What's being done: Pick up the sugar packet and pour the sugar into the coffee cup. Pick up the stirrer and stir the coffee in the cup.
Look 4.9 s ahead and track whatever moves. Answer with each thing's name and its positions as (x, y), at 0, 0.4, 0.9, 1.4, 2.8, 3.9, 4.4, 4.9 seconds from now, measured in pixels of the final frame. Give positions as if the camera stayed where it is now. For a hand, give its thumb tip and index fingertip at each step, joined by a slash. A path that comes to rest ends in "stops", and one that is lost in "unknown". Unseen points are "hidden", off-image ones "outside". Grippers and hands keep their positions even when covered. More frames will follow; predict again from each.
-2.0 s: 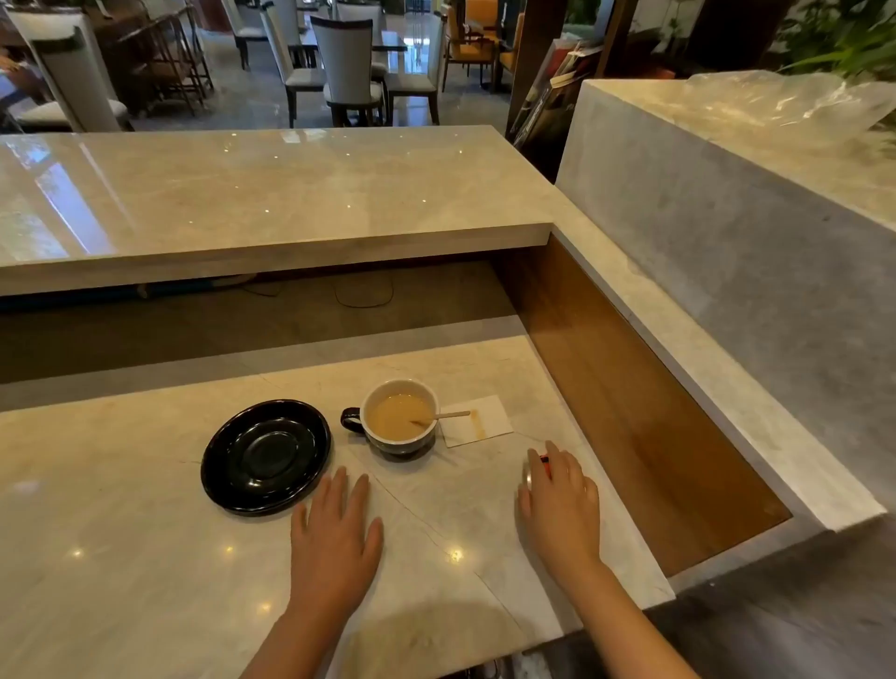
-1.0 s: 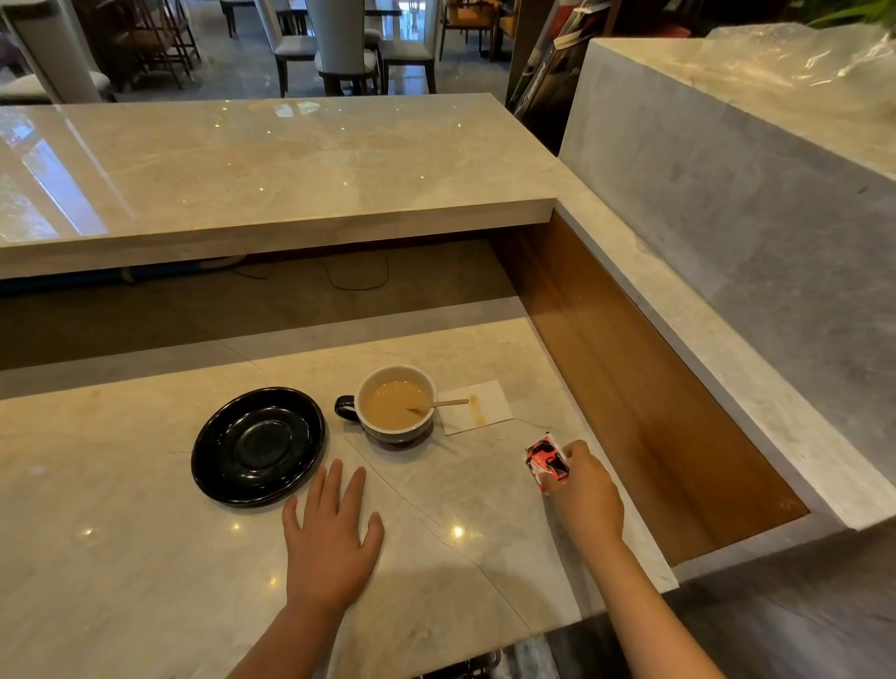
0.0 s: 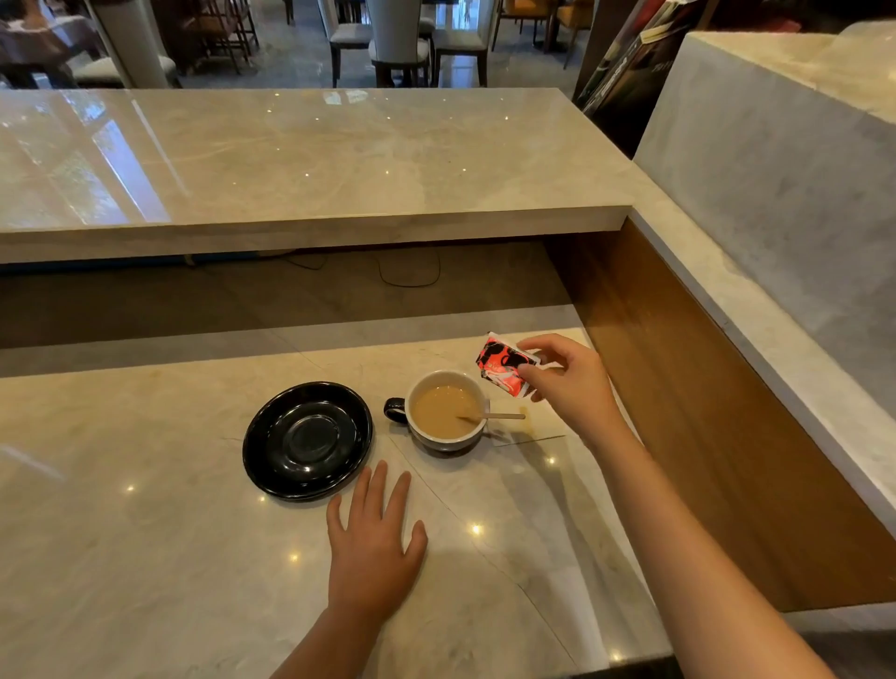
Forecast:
red and black sugar packet: (507, 365) (475, 370) (467, 378) (510, 371) (606, 475) stops
wooden stirrer: (494, 416) (494, 416) (494, 416) (494, 416) (494, 416) (461, 399) (484, 420) (454, 392)
right hand: (521, 366)/(520, 346) (487, 367)/(478, 347) (477, 372)/(467, 352) (524, 379)/(532, 366) (597, 503)/(601, 482) (478, 391)/(471, 378) (504, 409)/(497, 409) (477, 384)/(471, 375)

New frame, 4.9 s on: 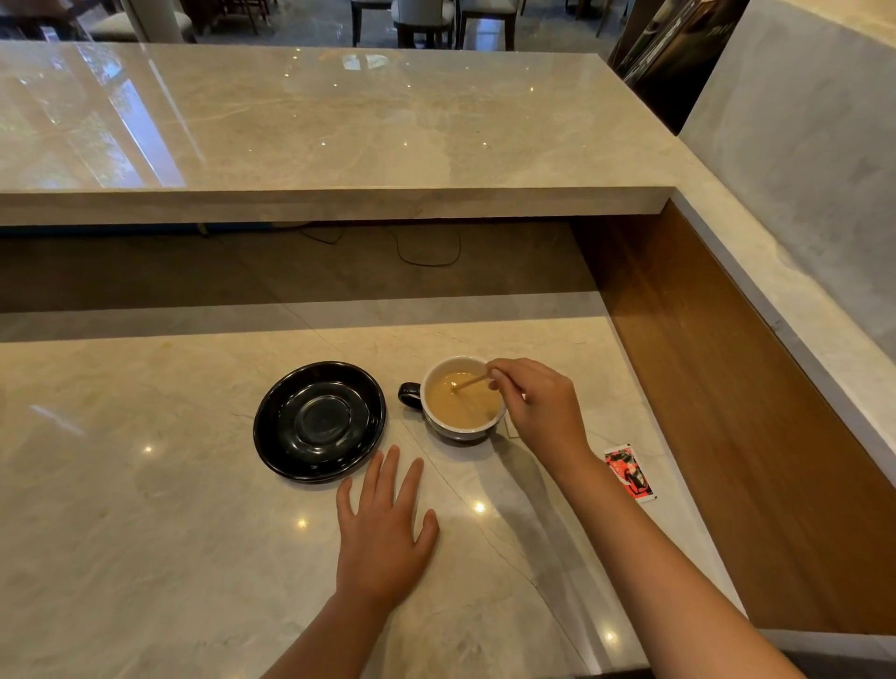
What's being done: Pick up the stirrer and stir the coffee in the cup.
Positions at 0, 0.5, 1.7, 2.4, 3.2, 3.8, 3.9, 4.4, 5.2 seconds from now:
wooden stirrer: (473, 381) (512, 391) (499, 409) (494, 386) (457, 400) (499, 410) (492, 415) (525, 415) (568, 434)
right hand: (498, 374)/(492, 364) (535, 382)/(529, 372) (523, 399)/(514, 395) (523, 386)/(513, 380) (479, 400)/(472, 390) (522, 410)/(513, 400) (516, 411)/(508, 403) (574, 409)/(560, 398) (579, 473)/(571, 457)

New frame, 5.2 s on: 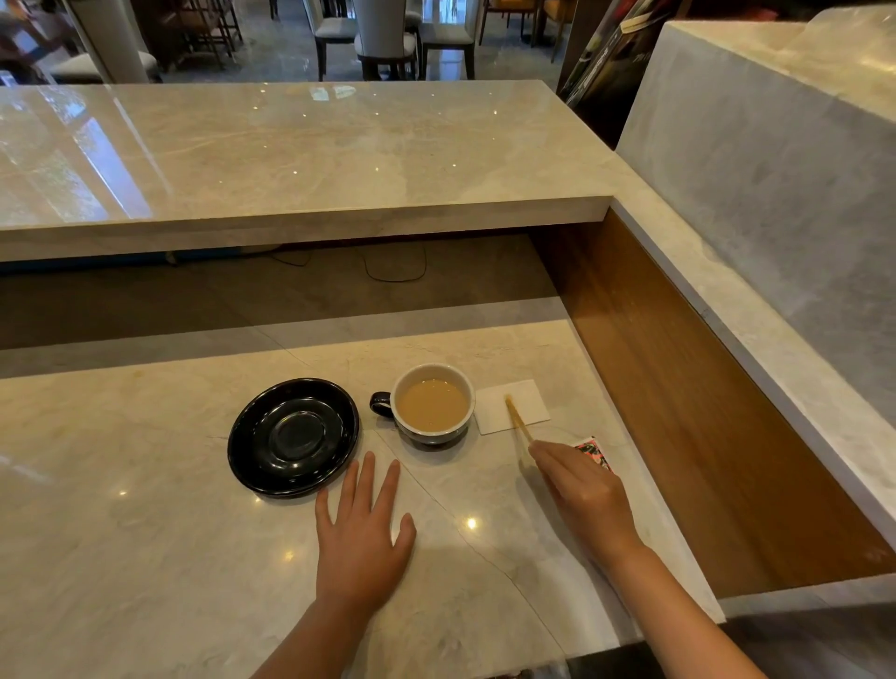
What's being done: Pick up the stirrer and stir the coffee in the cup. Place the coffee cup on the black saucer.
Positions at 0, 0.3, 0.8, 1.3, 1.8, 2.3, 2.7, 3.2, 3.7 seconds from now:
wooden stirrer: (519, 420) (520, 440) (505, 479) stops
black and white coffee cup: (431, 405) (431, 405) (431, 405) (431, 405) (428, 407) (421, 410) (346, 385) (285, 415) (279, 419)
left hand: (405, 511)/(389, 460) (406, 512)/(389, 459) (405, 532)/(387, 474) stops
right hand: (544, 465)/(537, 450) (535, 501)/(529, 481) (535, 501)/(529, 490) (475, 444)/(482, 406) (418, 449)/(409, 366) (408, 444)/(405, 373) (332, 428)/(325, 343) (275, 456)/(261, 380) (267, 460)/(256, 382)

